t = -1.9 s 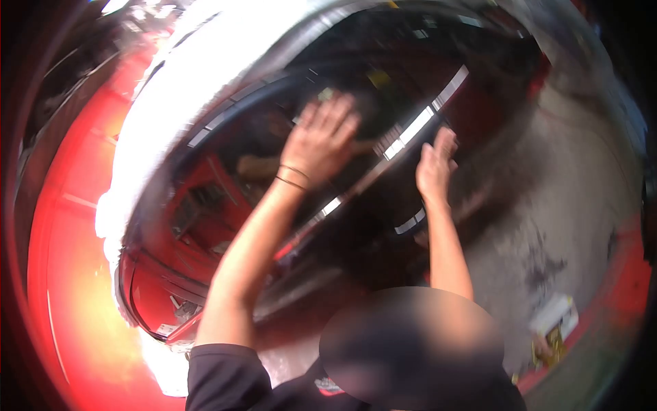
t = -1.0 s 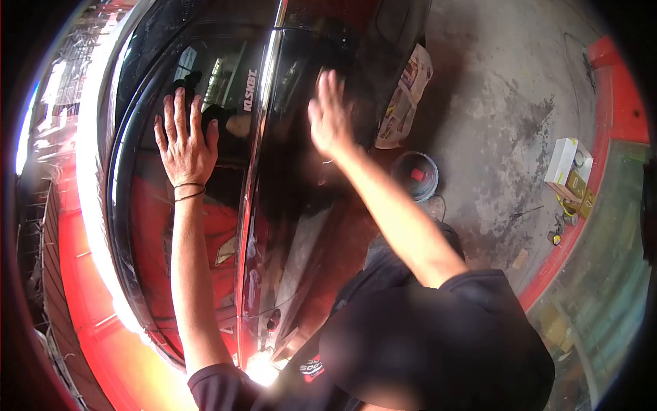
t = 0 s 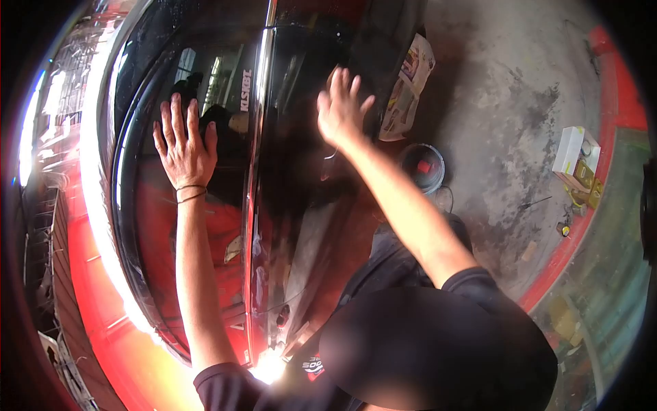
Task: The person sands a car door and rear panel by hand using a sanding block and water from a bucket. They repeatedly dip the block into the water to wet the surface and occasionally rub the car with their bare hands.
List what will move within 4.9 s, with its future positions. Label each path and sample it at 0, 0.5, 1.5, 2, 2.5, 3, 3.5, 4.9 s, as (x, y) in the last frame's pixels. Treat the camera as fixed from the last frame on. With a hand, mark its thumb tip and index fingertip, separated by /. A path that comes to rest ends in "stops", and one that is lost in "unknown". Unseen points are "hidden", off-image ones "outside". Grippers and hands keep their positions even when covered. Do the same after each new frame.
dark grey-green sanding block: (338, 85) (330, 67) hidden hidden (334, 56) (422, 63) (495, 82) (301, 42)
right hand: (321, 97)/(339, 72) (314, 90)/(327, 60) (274, 135)/(269, 104) (277, 120)/(276, 85) (335, 66)/(337, 48) (535, 169)/(534, 174) (499, 74)/(488, 75) outside

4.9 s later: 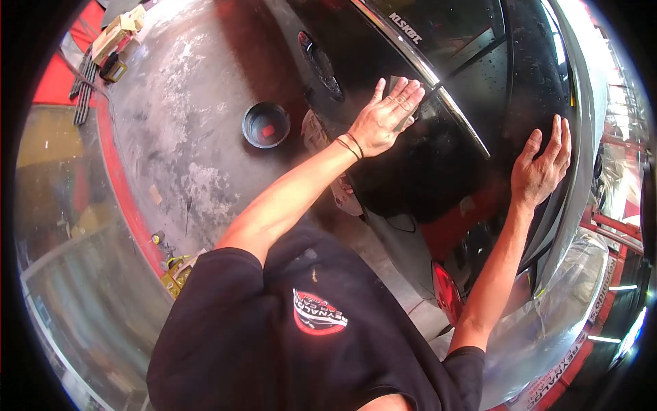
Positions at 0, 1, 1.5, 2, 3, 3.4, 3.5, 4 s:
dark grey-green sanding block: (400, 96) (406, 107) (388, 108) hidden hidden (356, 85) stops
left hand: (409, 123)/(421, 93) (405, 122)/(422, 99) (399, 121)/(413, 96) (401, 84)/(398, 55) (377, 73)/(355, 50) (373, 88)/(354, 64) (352, 51)/(334, 35) (367, 93)/(349, 72)
right hand: (538, 129)/(558, 115) (533, 126)/(551, 112) (534, 126)/(553, 112) (535, 126)/(554, 112) (533, 125)/(552, 111) (532, 126)/(551, 111) (531, 126)/(551, 112) (522, 138)/(543, 115)

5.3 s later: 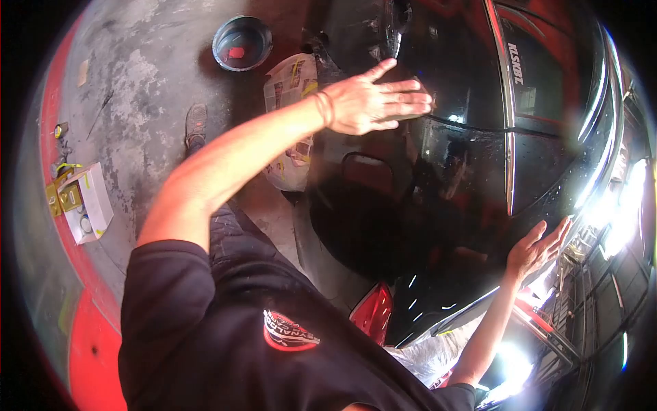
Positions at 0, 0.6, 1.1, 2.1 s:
dark grey-green sanding block: (409, 104) (443, 109) (464, 90) (425, 81)
left hand: (398, 123)/(431, 111) (426, 127)/(460, 120) (469, 119)/(483, 85) (441, 98)/(433, 60)
right hand: (544, 222)/(568, 218) (545, 221)/(569, 216) (547, 223)/(571, 218) (586, 180)/(600, 170)

